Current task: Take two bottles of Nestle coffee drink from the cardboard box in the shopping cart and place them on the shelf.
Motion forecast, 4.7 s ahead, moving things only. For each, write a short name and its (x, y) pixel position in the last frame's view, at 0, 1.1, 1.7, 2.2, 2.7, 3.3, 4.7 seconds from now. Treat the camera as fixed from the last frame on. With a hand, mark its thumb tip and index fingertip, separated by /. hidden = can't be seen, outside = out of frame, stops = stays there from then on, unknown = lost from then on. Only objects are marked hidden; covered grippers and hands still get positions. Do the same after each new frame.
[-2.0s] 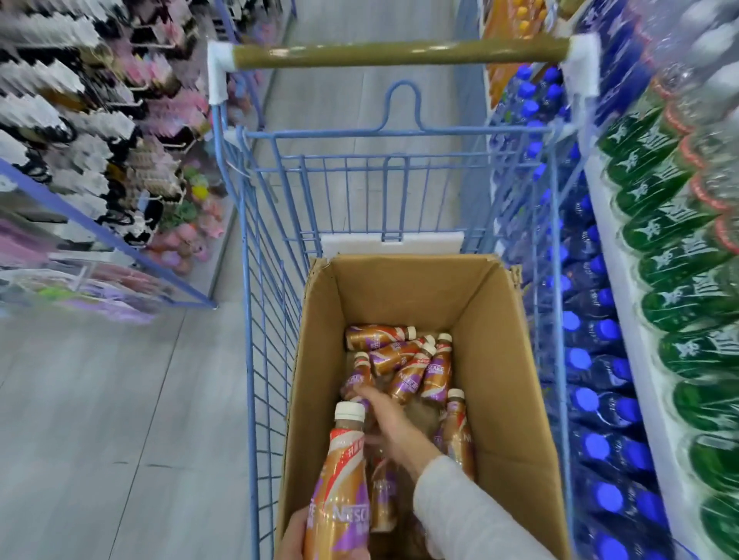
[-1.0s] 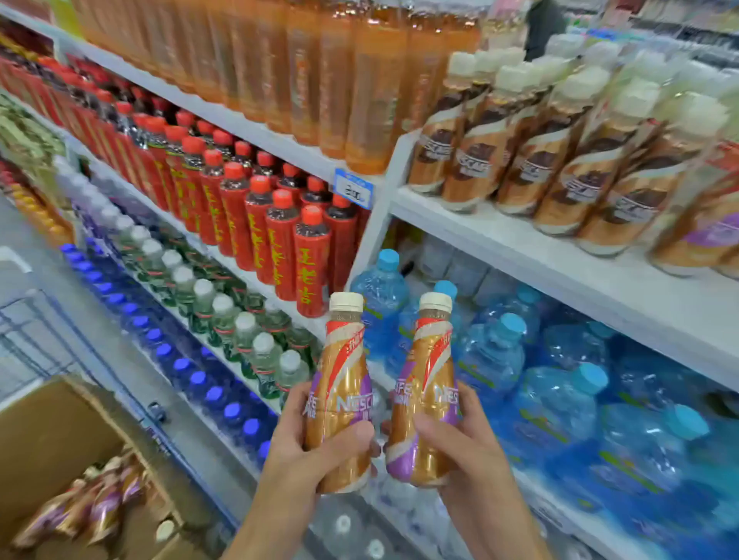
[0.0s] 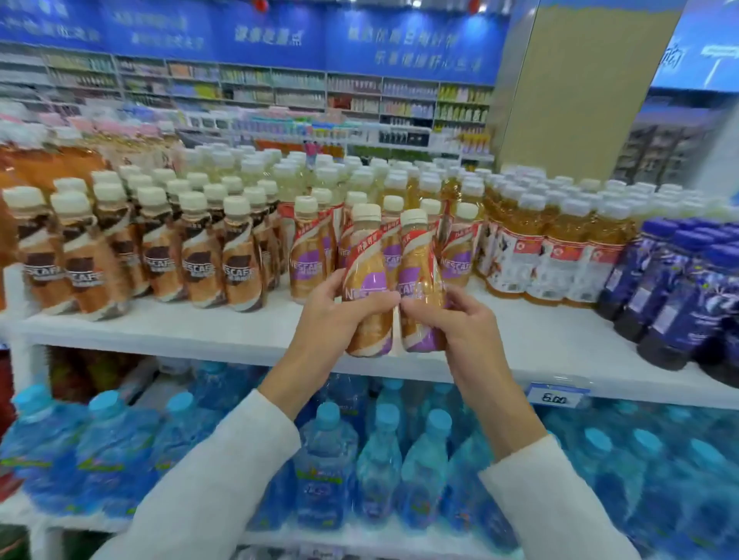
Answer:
Nescafe coffee bottle with purple label: (368, 286) (362, 283) (346, 261) stops
Nescafe coffee bottle with purple label: (420, 284) (406, 285) (384, 265) stops
left hand: (397, 301)/(376, 278) (377, 326)/(346, 290) (360, 295)/(331, 276) (360, 290)/(332, 274) (358, 288)/(328, 275) (358, 286)/(327, 274) (315, 284)/(297, 264)
right hand: (402, 308)/(413, 289) (385, 326)/(417, 298) (369, 299)/(394, 276) (372, 293)/(398, 270) (372, 292)/(399, 269) (372, 291)/(398, 268) (374, 293)/(394, 275)

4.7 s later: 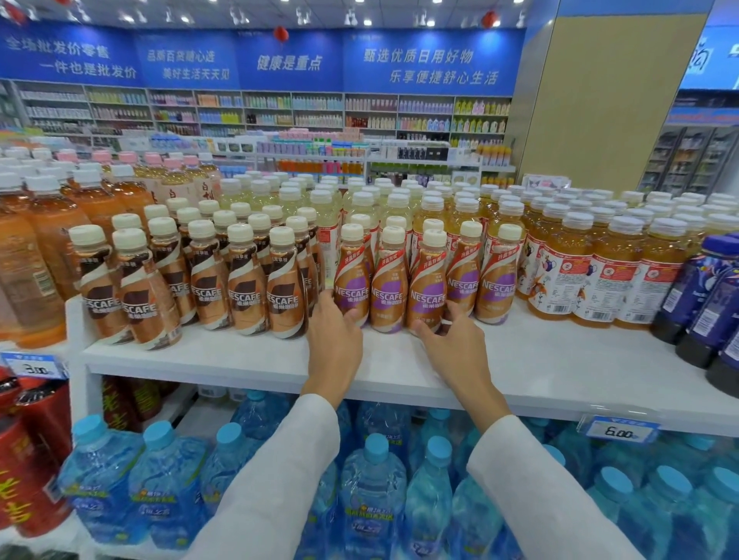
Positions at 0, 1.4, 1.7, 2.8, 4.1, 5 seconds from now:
Nescafe coffee bottle with purple label: hidden hidden hidden outside outside (241, 487)
left hand: (357, 310)/(337, 289) outside outside outside unknown
right hand: (417, 318)/(435, 299) outside outside outside outside (212, 530)/(230, 497)

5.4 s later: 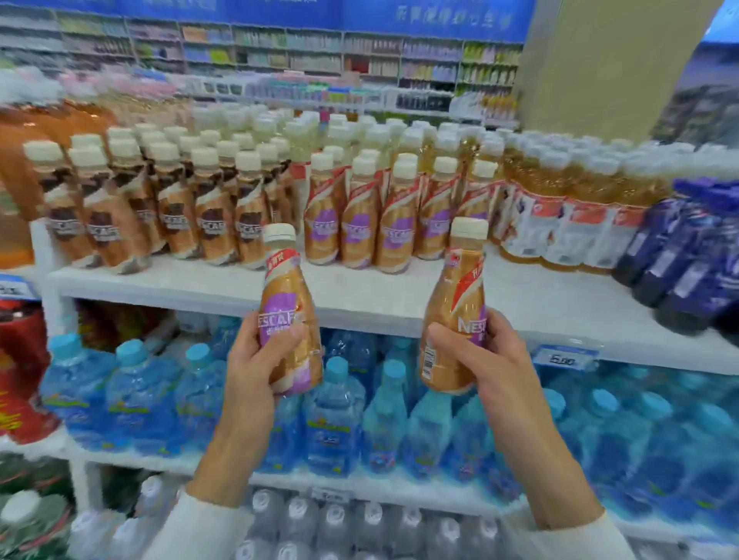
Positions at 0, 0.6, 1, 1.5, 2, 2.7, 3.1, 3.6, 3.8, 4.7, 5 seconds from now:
Nescafe coffee bottle with purple label: (288, 314) (399, 249) (400, 246) (405, 245) (436, 226) (437, 218) stops
Nescafe coffee bottle with purple label: (455, 312) (482, 260) (483, 256) (484, 256) (477, 233) (476, 224) stops
left hand: (301, 335)/(296, 313) (412, 277)/(397, 234) (413, 293)/(387, 251) (420, 291)/(387, 255) (446, 267)/(415, 246) (443, 260)/(416, 243) (442, 261)/(416, 243) (445, 257)/(416, 241) (429, 255)/(406, 250) outside outside
right hand: (433, 334)/(443, 313) (458, 277)/(476, 255) (448, 294)/(491, 265) (455, 294)/(495, 272) (450, 270)/(485, 253) (449, 261)/(484, 244) (451, 263)/(484, 242) (457, 265)/(481, 246) (473, 278)/(488, 256) (83, 538)/(78, 522) outside

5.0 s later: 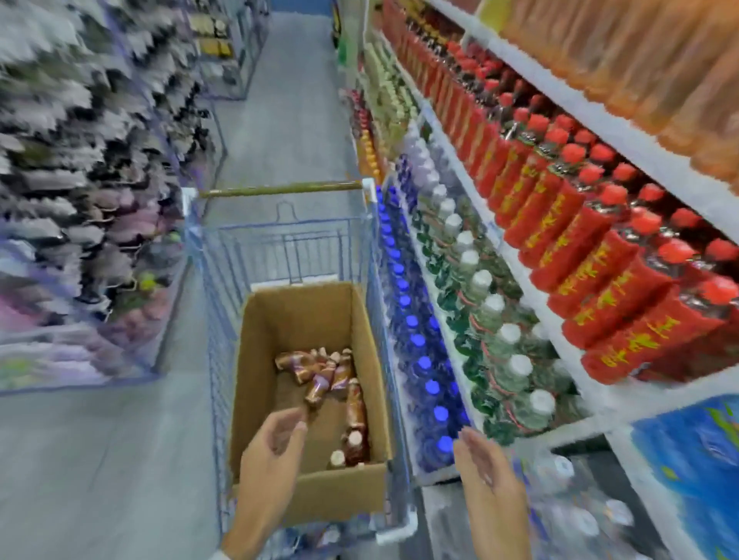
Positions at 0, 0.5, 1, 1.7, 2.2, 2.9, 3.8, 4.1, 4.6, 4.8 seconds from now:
Nescafe coffee bottle with purple label: (320, 383) (320, 383) (320, 375) (273, 395) (267, 402) (358, 342) hidden hidden hidden hidden
Nescafe coffee bottle with purple label: (356, 406) (356, 406) (356, 406) (343, 397) (347, 405) (415, 370) hidden hidden hidden hidden
left hand: (305, 427)/(309, 416) (274, 388)/(268, 389) (322, 383)/(310, 380) (287, 390)/(276, 403) (278, 397)/(272, 414) (381, 362)/(376, 357) unknown
right hand: (452, 448)/(454, 432) (337, 396)/(337, 390) (335, 413)/(337, 401) (327, 400)/(337, 401) (322, 406)/(347, 407) (401, 376)/(409, 361) unknown

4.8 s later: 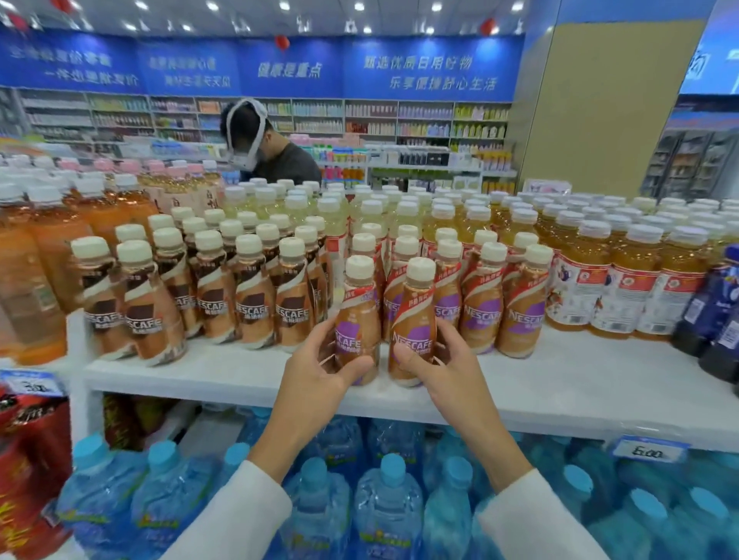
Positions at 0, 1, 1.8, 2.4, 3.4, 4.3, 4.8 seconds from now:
Nescafe coffee bottle with purple label: (412, 324) (403, 314) (402, 312) (402, 312) hidden hidden hidden
left hand: (372, 364)/(347, 317) (367, 356)/(350, 319) (364, 353)/(343, 316) (366, 350)/(344, 314) outside unknown
right hand: (394, 351)/(410, 319) (392, 357)/(410, 322) (390, 353)/(417, 320) (389, 350)/(417, 318) outside/(265, 534) outside outside

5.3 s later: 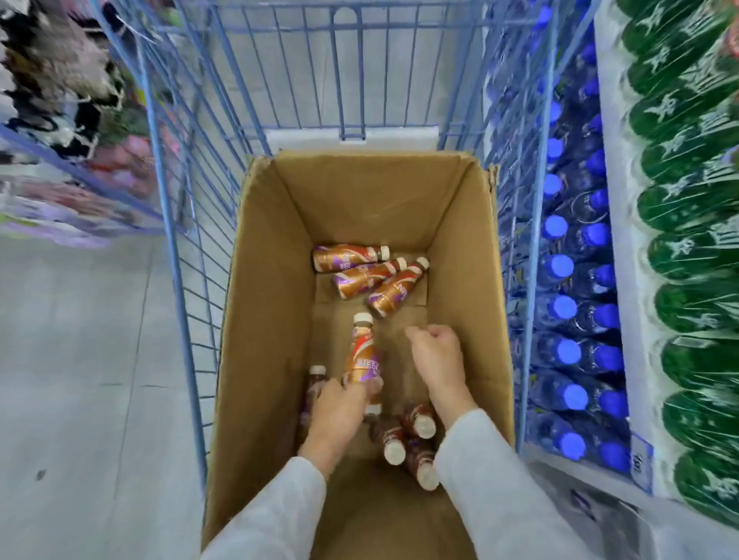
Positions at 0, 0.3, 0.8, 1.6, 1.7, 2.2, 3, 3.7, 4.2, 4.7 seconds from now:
Nescafe coffee bottle with purple label: (364, 364) (324, 352) (291, 374) hidden hidden hidden hidden hidden hidden hidden
Nescafe coffee bottle with purple label: (396, 289) (395, 287) (380, 331) hidden hidden hidden hidden hidden hidden hidden
left hand: (380, 376)/(365, 379) (338, 370)/(311, 365) (310, 397)/(293, 389) unknown
right hand: (407, 328)/(415, 328) (379, 286)/(392, 296) (366, 325)/(372, 326) unknown

